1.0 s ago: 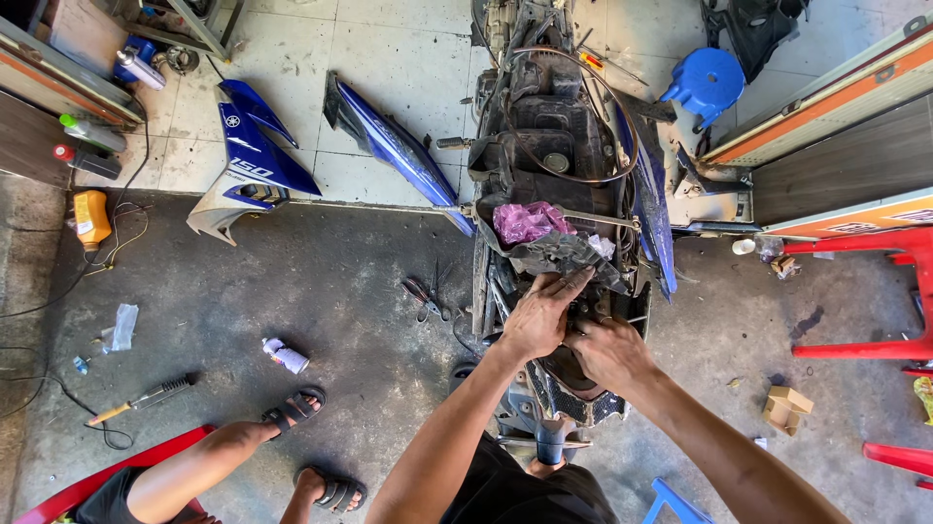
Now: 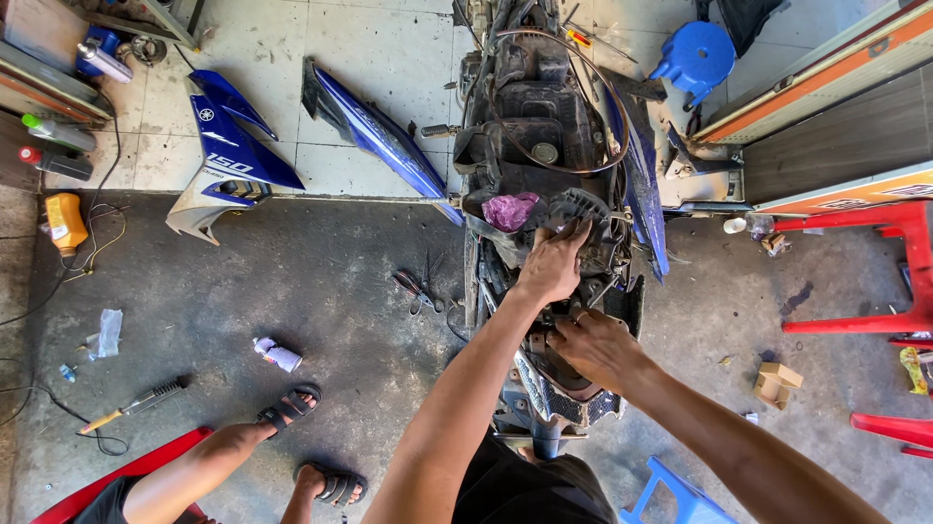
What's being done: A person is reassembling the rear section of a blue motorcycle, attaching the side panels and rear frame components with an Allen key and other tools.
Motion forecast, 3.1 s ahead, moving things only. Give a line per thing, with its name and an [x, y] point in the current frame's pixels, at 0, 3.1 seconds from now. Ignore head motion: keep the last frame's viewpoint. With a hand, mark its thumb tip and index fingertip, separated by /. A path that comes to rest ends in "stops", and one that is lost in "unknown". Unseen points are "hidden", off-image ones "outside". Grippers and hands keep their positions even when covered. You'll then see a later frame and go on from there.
right hand: [569, 352]/[564, 348] [451, 199]/[437, 201]

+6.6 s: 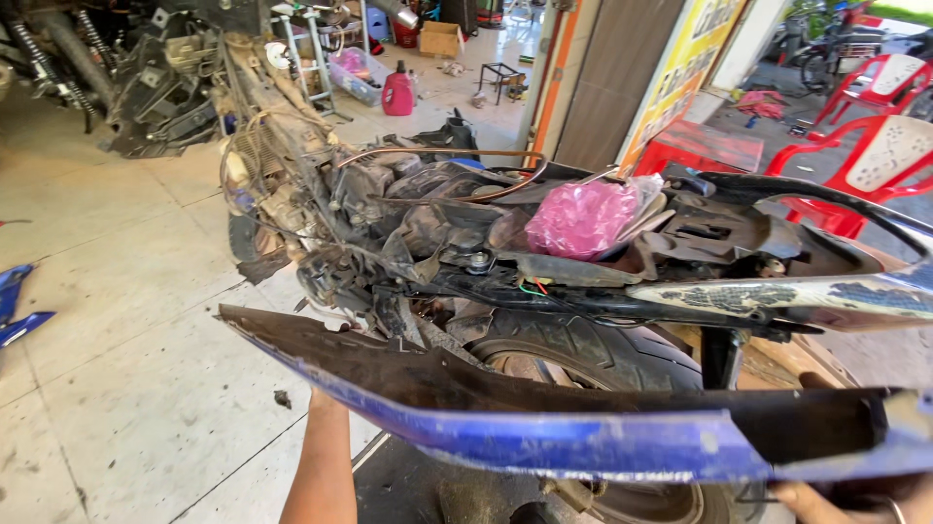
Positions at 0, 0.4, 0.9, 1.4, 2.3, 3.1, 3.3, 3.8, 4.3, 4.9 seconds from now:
long blue motorcycle side panel: [561, 429] [574, 352] [583, 359] [550, 362] [544, 337] [552, 331] [545, 328] [535, 320] [535, 311] [548, 301]
left hand: [314, 353]/[336, 322] [329, 316]/[341, 319] [321, 338]/[324, 358] [310, 368]/[313, 389] [330, 338]/[324, 341] [350, 324]/[363, 328] [330, 316]/[350, 313] [341, 313]/[360, 323] [344, 303]/[342, 308] [364, 291]/[374, 294]
right hand: [826, 480]/outside [797, 426]/outside [759, 421]/[881, 394] [693, 405]/[797, 366] [763, 380]/[848, 332] [768, 373]/[898, 345] [762, 376]/[878, 341] [737, 358]/[844, 354] [738, 354]/[876, 335] [736, 351]/[906, 345]

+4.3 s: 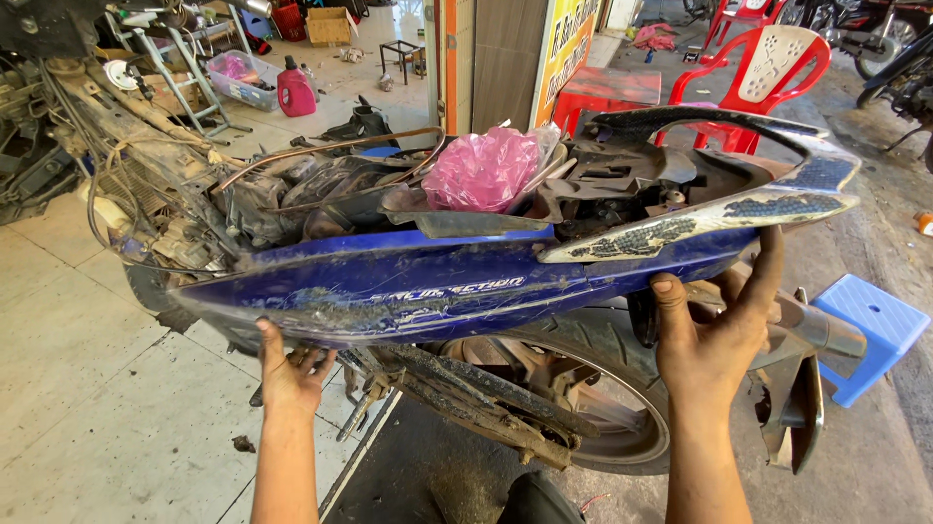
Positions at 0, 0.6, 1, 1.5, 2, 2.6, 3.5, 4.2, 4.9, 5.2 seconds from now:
long blue motorcycle side panel: [464, 288] [476, 274] [472, 266] [473, 258] [415, 268] [394, 283] [500, 281] [482, 275] [486, 280] [493, 278]
left hand: [261, 330]/[269, 334] [283, 311]/[303, 310] [285, 296]/[288, 306] [369, 326]/[279, 269] [350, 327]/[277, 275] [328, 325]/[249, 285] [434, 327]/[393, 318] [419, 337]/[401, 320] [402, 334]/[410, 320] [401, 333]/[407, 317]
right hand: [659, 282]/[775, 232] [659, 279]/[802, 235] [660, 274]/[798, 228] unknown

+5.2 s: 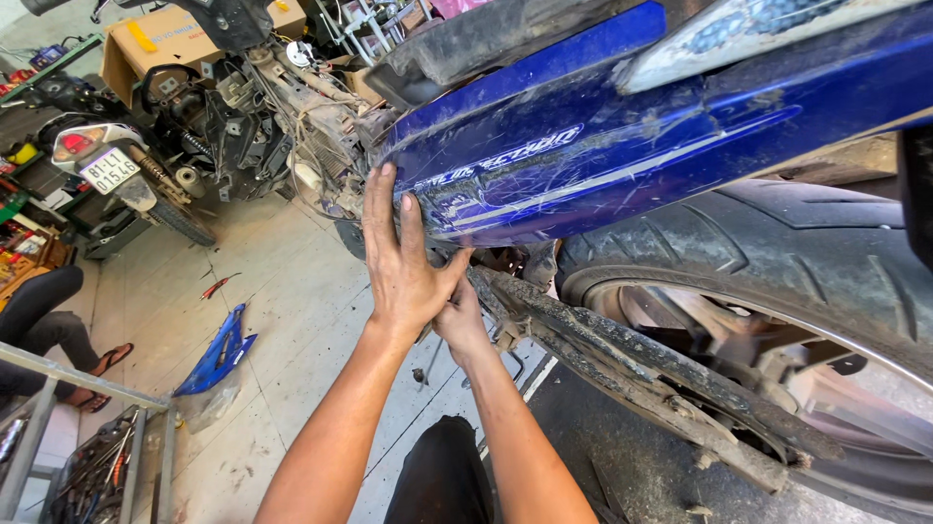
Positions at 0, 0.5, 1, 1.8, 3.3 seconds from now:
long blue motorcycle side panel: [576, 148] [599, 146] [596, 154] [577, 159] [430, 82]
left hand: [466, 241]/[411, 196] [477, 244]/[426, 214] [480, 244]/[430, 223] [553, 252]/[455, 145] [715, 68]/outside
right hand: [420, 295]/[422, 252] [405, 301]/[400, 278] [420, 297]/[430, 269] [612, 306]/[628, 288] outside

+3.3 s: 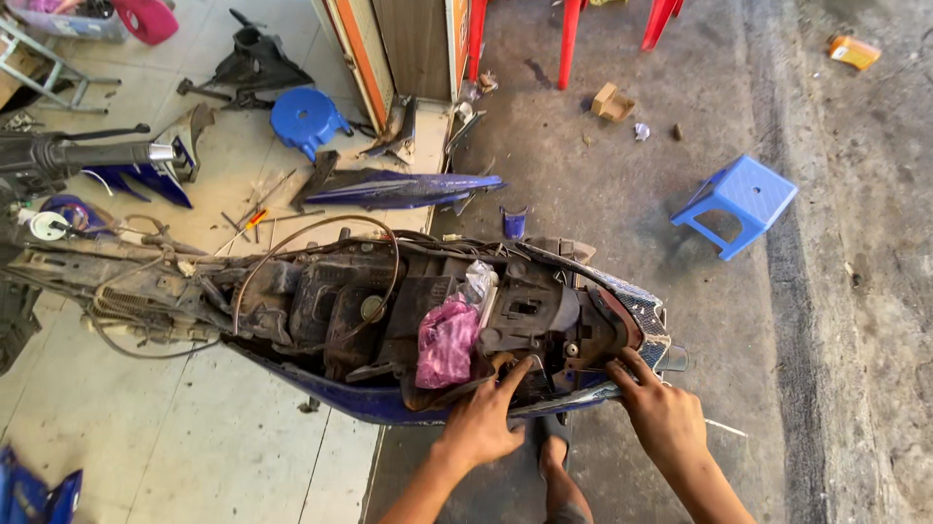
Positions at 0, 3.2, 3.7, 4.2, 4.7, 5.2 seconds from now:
long blue motorcycle side panel: [401, 403] hidden hidden [332, 352] [366, 370] [378, 389]

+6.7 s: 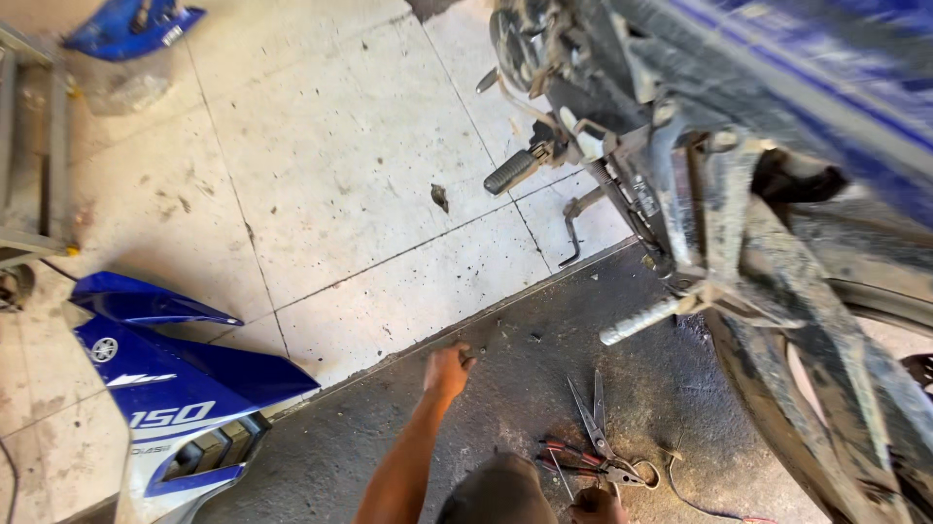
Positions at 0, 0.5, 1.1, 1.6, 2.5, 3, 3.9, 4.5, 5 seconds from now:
screwdriver with long metal shaft: [563, 480] [654, 465] outside outside hidden hidden hidden hidden hidden
small metal screw: [466, 358] [518, 349] outside outside hidden hidden hidden hidden hidden
left hand: [476, 366]/[473, 353] [523, 354]/[526, 353] outside outside unknown
right hand: [569, 513]/[571, 506] [685, 520]/[675, 496] outside outside unknown

